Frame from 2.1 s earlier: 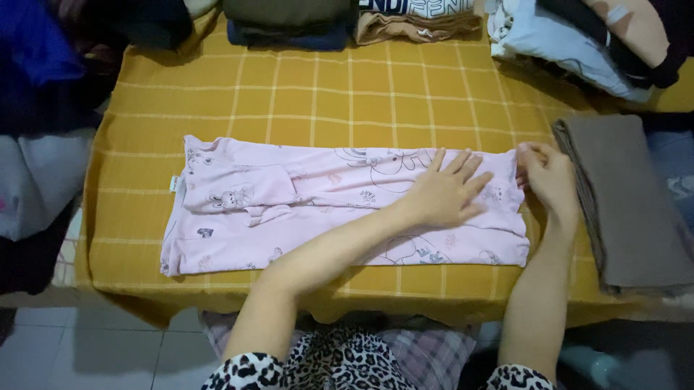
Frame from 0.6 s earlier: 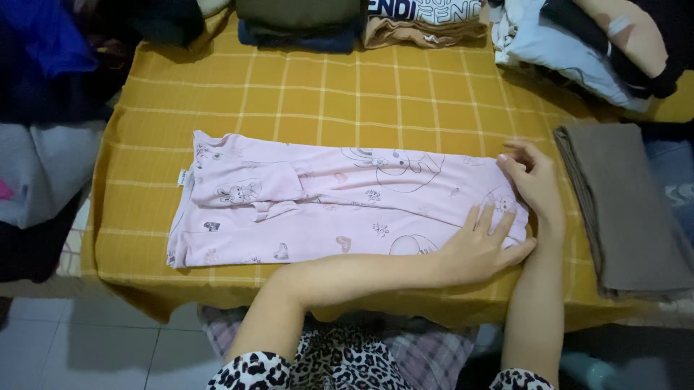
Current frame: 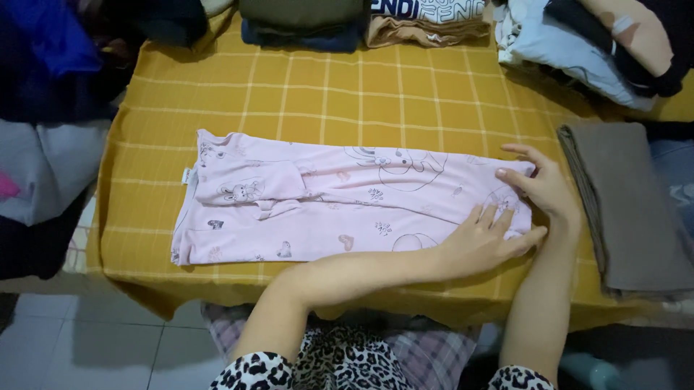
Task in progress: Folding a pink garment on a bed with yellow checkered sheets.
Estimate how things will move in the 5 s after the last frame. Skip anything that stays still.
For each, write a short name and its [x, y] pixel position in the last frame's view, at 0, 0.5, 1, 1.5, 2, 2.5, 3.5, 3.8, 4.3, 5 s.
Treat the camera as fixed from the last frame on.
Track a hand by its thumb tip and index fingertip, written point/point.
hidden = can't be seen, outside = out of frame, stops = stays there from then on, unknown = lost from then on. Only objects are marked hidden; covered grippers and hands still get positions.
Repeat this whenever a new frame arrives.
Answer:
pink printed shirt: [352, 202] [325, 195] [304, 191] [300, 195] [311, 198] [308, 200] [310, 200] [294, 197] [252, 198] [253, 199]
left hand: [514, 245]/[542, 229] [418, 223]/[409, 191] [346, 217]/[325, 182] [334, 228]/[335, 199] [413, 189]/[415, 164] [390, 164]/[394, 146] [458, 217]/[427, 213] [422, 183]/[399, 181] [208, 187]/[203, 165] [215, 205]/[185, 162]
right hand: [498, 174]/[504, 150] [435, 113]/[436, 89] [358, 144]/[359, 130] [338, 135]/[341, 135] [397, 127]/[400, 126] [407, 138]/[415, 144] [408, 146]/[405, 140] [414, 131]/[410, 129] [415, 132]/[413, 132] [294, 149]/[292, 132]

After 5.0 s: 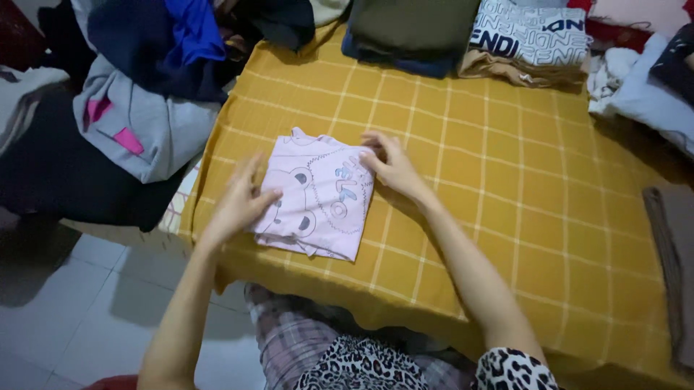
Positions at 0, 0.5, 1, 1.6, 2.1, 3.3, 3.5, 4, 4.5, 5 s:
pink printed shirt: [314, 196] [310, 196] [315, 197] [315, 197] [317, 176] [413, 186] [416, 190] [448, 209] [464, 209] [474, 223]
left hand: [281, 195]/[263, 151] [337, 252]/[344, 237] [363, 245]/[368, 219] [354, 264]/[362, 217] [306, 184]/[322, 171] [379, 235]/[372, 205] [387, 246]/[396, 223] [440, 269]/[440, 248] [407, 229]/[408, 213] [403, 161]/[407, 146]
right hand: [361, 157]/[362, 141] [365, 154]/[368, 157] [351, 163]/[348, 147] [358, 162]/[361, 149] [365, 208]/[366, 214] [465, 196]/[454, 186] [485, 209]/[484, 193] [531, 198]/[557, 180] [509, 198]/[535, 165] [539, 196]/[536, 199]

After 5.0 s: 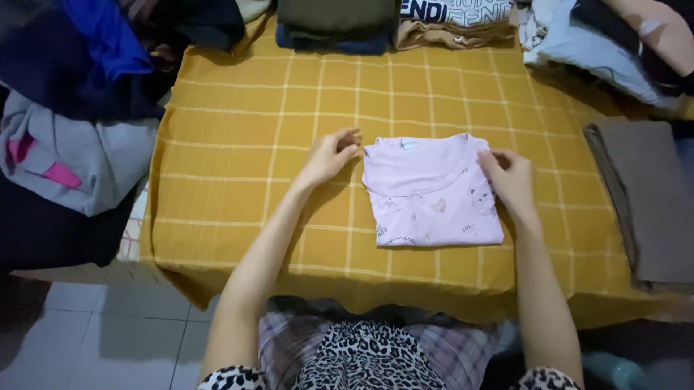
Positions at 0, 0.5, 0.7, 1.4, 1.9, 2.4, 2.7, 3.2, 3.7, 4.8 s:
left hand: [353, 145]/[355, 129] [379, 129]/[379, 128] [385, 129]/[386, 130] [406, 205]/[399, 185] [400, 223]/[390, 202] [387, 225]/[385, 223] [383, 224]/[379, 215] [406, 221]/[413, 202] [457, 250]/[469, 221] [434, 159]/[438, 132]
right hand: [485, 153]/[484, 157] [496, 142]/[495, 150] [481, 148]/[488, 151] [491, 147]/[498, 140] [393, 136]/[405, 130] [388, 114]/[394, 127] [372, 128]/[381, 122] [494, 124]/[491, 125] [473, 136]/[472, 133] [482, 191]/[461, 164]

